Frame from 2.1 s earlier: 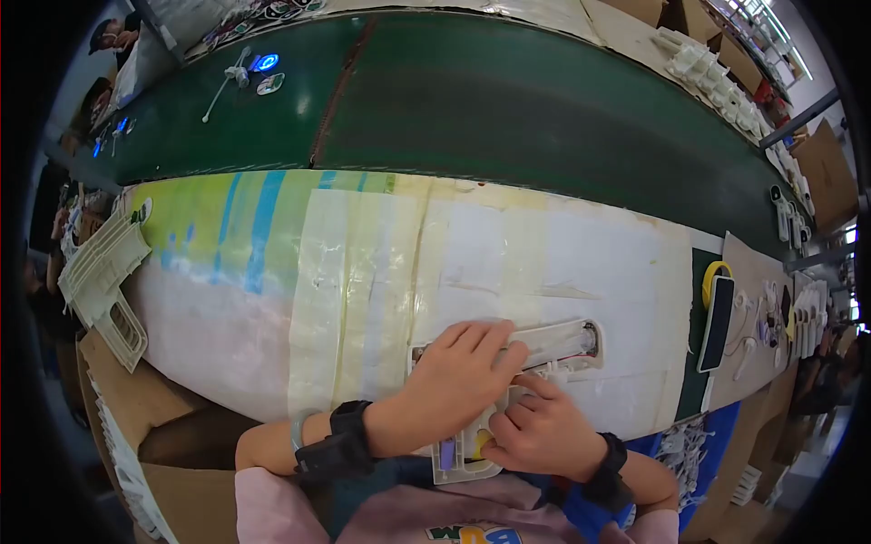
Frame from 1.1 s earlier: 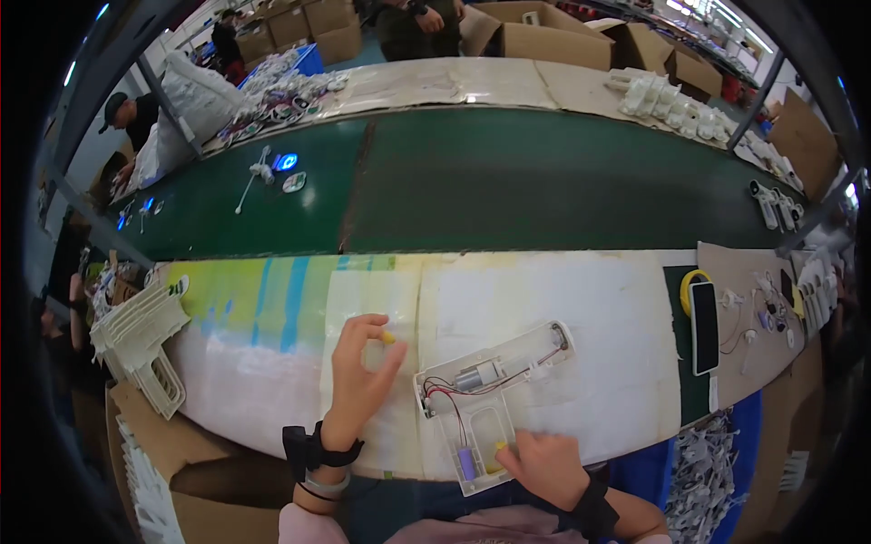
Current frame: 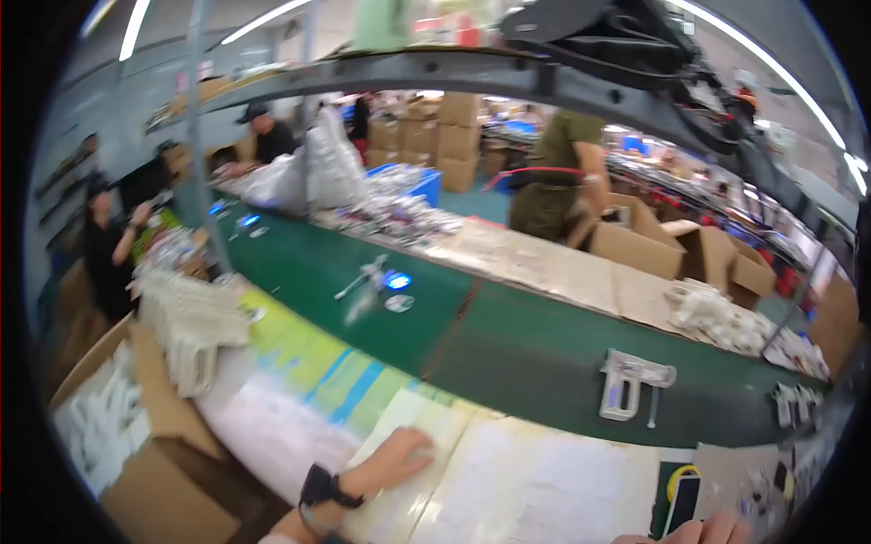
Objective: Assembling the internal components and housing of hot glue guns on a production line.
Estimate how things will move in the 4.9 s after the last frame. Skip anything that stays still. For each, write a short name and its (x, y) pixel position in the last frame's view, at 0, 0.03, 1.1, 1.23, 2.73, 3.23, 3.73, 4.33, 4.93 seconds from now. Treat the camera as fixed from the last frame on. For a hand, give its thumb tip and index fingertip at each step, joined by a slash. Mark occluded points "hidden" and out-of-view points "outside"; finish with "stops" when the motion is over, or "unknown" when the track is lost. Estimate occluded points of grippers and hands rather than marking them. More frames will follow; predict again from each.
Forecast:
white glue gun half-shell: hidden hidden (428, 474) (487, 484) (492, 465) (492, 464) (495, 466) (485, 484) (497, 478)
wired motor, battery and LED assembly: (380, 279) (380, 279) (380, 279) (380, 279) (380, 279) (398, 289) (405, 287) (470, 374) (586, 421)
left hand: (424, 459)/(422, 446) (419, 453)/(417, 438) (378, 440)/(376, 428) (466, 458)/(464, 448) (393, 310)/(378, 307) (392, 326)/(382, 313) (400, 319)/(391, 322) (471, 314)/(470, 319) (510, 531)/(521, 504)

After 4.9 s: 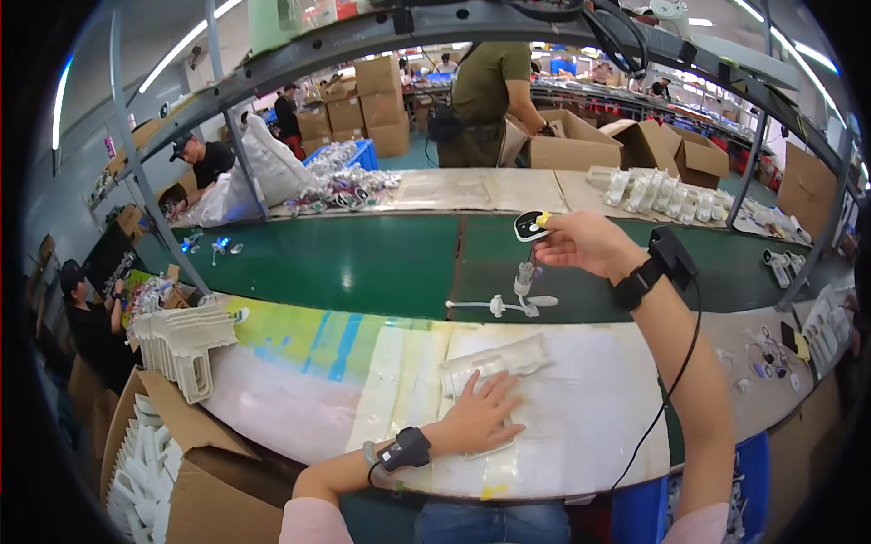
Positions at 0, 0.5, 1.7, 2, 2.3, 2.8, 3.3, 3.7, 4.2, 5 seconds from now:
white glue gun half-shell: (490, 381) (543, 413) (543, 413) (542, 417) (538, 416) (531, 409) stops
wired motor, battery and LED assembly: (524, 279) (537, 319) (523, 355) (512, 358) (513, 361) (515, 363) (521, 364) stops
left hand: (522, 432)/(523, 402) (547, 335)/(536, 319) (514, 463)/(520, 429) (512, 428)/(503, 390) (518, 430)/(509, 391) (510, 434)/(504, 384) stops
right hand: (542, 224)/(536, 233) (570, 269)/(563, 273) (544, 379)/(554, 373) (521, 397)/(527, 395) (515, 403)/(523, 398) (542, 438)/(542, 416) (562, 439)/(552, 410) (549, 457)/(535, 435) (545, 464)/(539, 453) (541, 439)/(536, 428)

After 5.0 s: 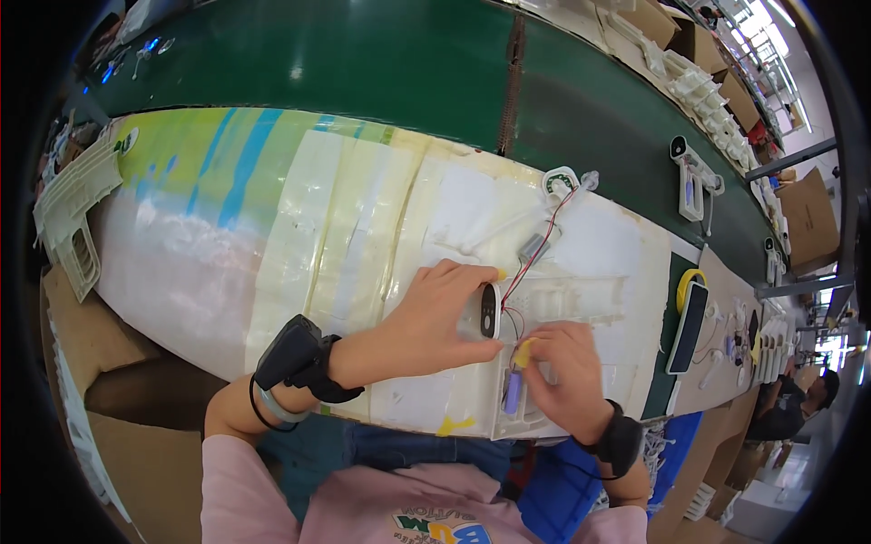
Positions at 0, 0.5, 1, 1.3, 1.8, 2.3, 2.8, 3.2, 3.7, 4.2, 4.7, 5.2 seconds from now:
white glue gun half-shell: (540, 329) (532, 347) (534, 351) (530, 351) (529, 347) (530, 350) (528, 347) (532, 346) (539, 354) (535, 359) (536, 355) (528, 351)
wired motor, battery and LED assembly: (533, 250) (533, 256) (536, 324) (528, 318) (533, 316) (538, 319) (544, 317) (543, 318) (544, 316) (585, 325) (607, 327) (615, 308)
left hand: (492, 348)/(494, 275) (484, 353)/(487, 283) (485, 356)/(489, 287) (482, 356)/(486, 287) (481, 355)/(487, 287) (481, 360)/(488, 290) (483, 360)/(487, 288) (484, 362)/(490, 293) (519, 302)/(532, 263) (588, 305)/(595, 297) (601, 322)/(590, 317) (600, 317)/(585, 310)
right hand: (530, 366)/(532, 356) (560, 259)/(542, 242) (563, 338)/(543, 312) (558, 336)/(545, 306) (580, 296)/(576, 277) (599, 318)/(593, 302) (604, 238)/(614, 245) (558, 198)/(569, 192) (583, 406)/(605, 402) (627, 342)/(644, 332) (635, 336)/(646, 327) (635, 320)/(640, 311)

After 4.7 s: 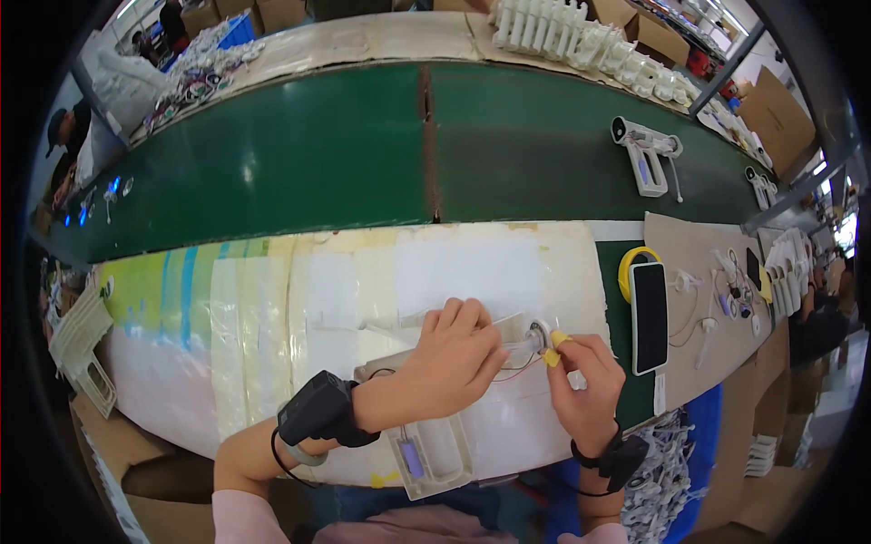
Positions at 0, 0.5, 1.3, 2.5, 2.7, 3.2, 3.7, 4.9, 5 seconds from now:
white glue gun half-shell: (438, 401) (441, 396) (411, 424) (428, 405) (427, 408) (428, 397) (426, 396) stops
wired motor, battery and LED assembly: (510, 356) (522, 331) (400, 451) (481, 362) (483, 363) (478, 363) (439, 364) (463, 367) (465, 367)
left hand: (500, 353)/(488, 350) (505, 346)/(488, 343) (460, 347)/(449, 339) (431, 378)/(452, 356) (454, 383)/(454, 367) (461, 371)/(445, 374) (430, 390)/(426, 385) (434, 387)/(431, 365) (435, 389)/(433, 367)
right hand: (553, 355)/(559, 342) (552, 336)/(553, 325) (483, 293)/(463, 332) (538, 358)/(527, 334) (541, 361)/(528, 333) (511, 399)/(511, 384) (521, 407)/(545, 412) (455, 433)/(470, 437) (457, 432)/(472, 437)

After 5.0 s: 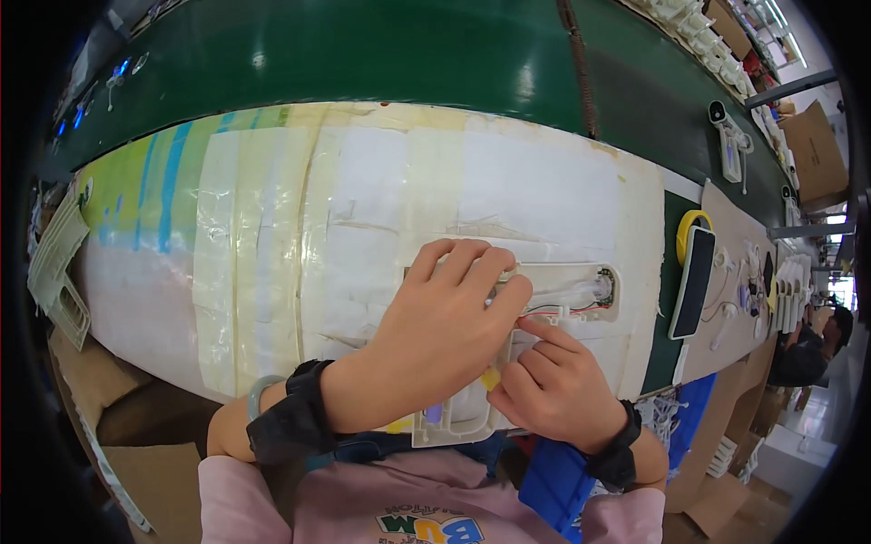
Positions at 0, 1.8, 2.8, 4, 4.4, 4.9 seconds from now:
white glue gun half-shell: (483, 333) (495, 331) (498, 335) (537, 141) (538, 134) (535, 129)
wired motor, battery and LED assembly: (533, 302) (490, 297) (495, 302) (538, 111) (537, 104) (535, 98)
left hand: (491, 324)/(501, 298) (422, 292)/(430, 284) (426, 306)/(444, 269) (404, 299)/(399, 277) unknown
right hand: (505, 378)/(527, 387) (473, 366)/(497, 370) (484, 402)/(509, 409) (550, 212)/(573, 222) (505, 278)/(537, 233) (473, 305)/(487, 278)

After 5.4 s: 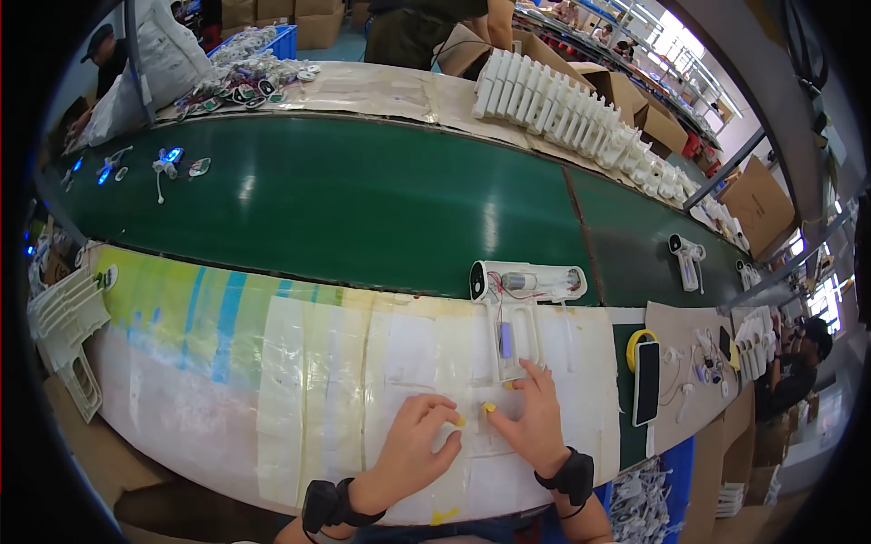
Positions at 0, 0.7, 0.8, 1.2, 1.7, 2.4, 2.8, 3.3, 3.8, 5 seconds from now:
white glue gun half-shell: (520, 303) (524, 265) (524, 257) (528, 232) (532, 219) (551, 226) stops
wired motor, battery and LED assembly: (519, 282) (520, 248) (520, 240) (524, 214) (530, 203) (549, 213) stops
right hand: (492, 411)/(514, 389) (507, 358)/(527, 341) (508, 348)/(529, 332) (515, 306)/(532, 291) (516, 287)/(531, 274) (460, 427)/(464, 375) (445, 450)/(443, 409) (440, 462)/(437, 409) (535, 416)/(450, 420) (531, 403)/(473, 393)

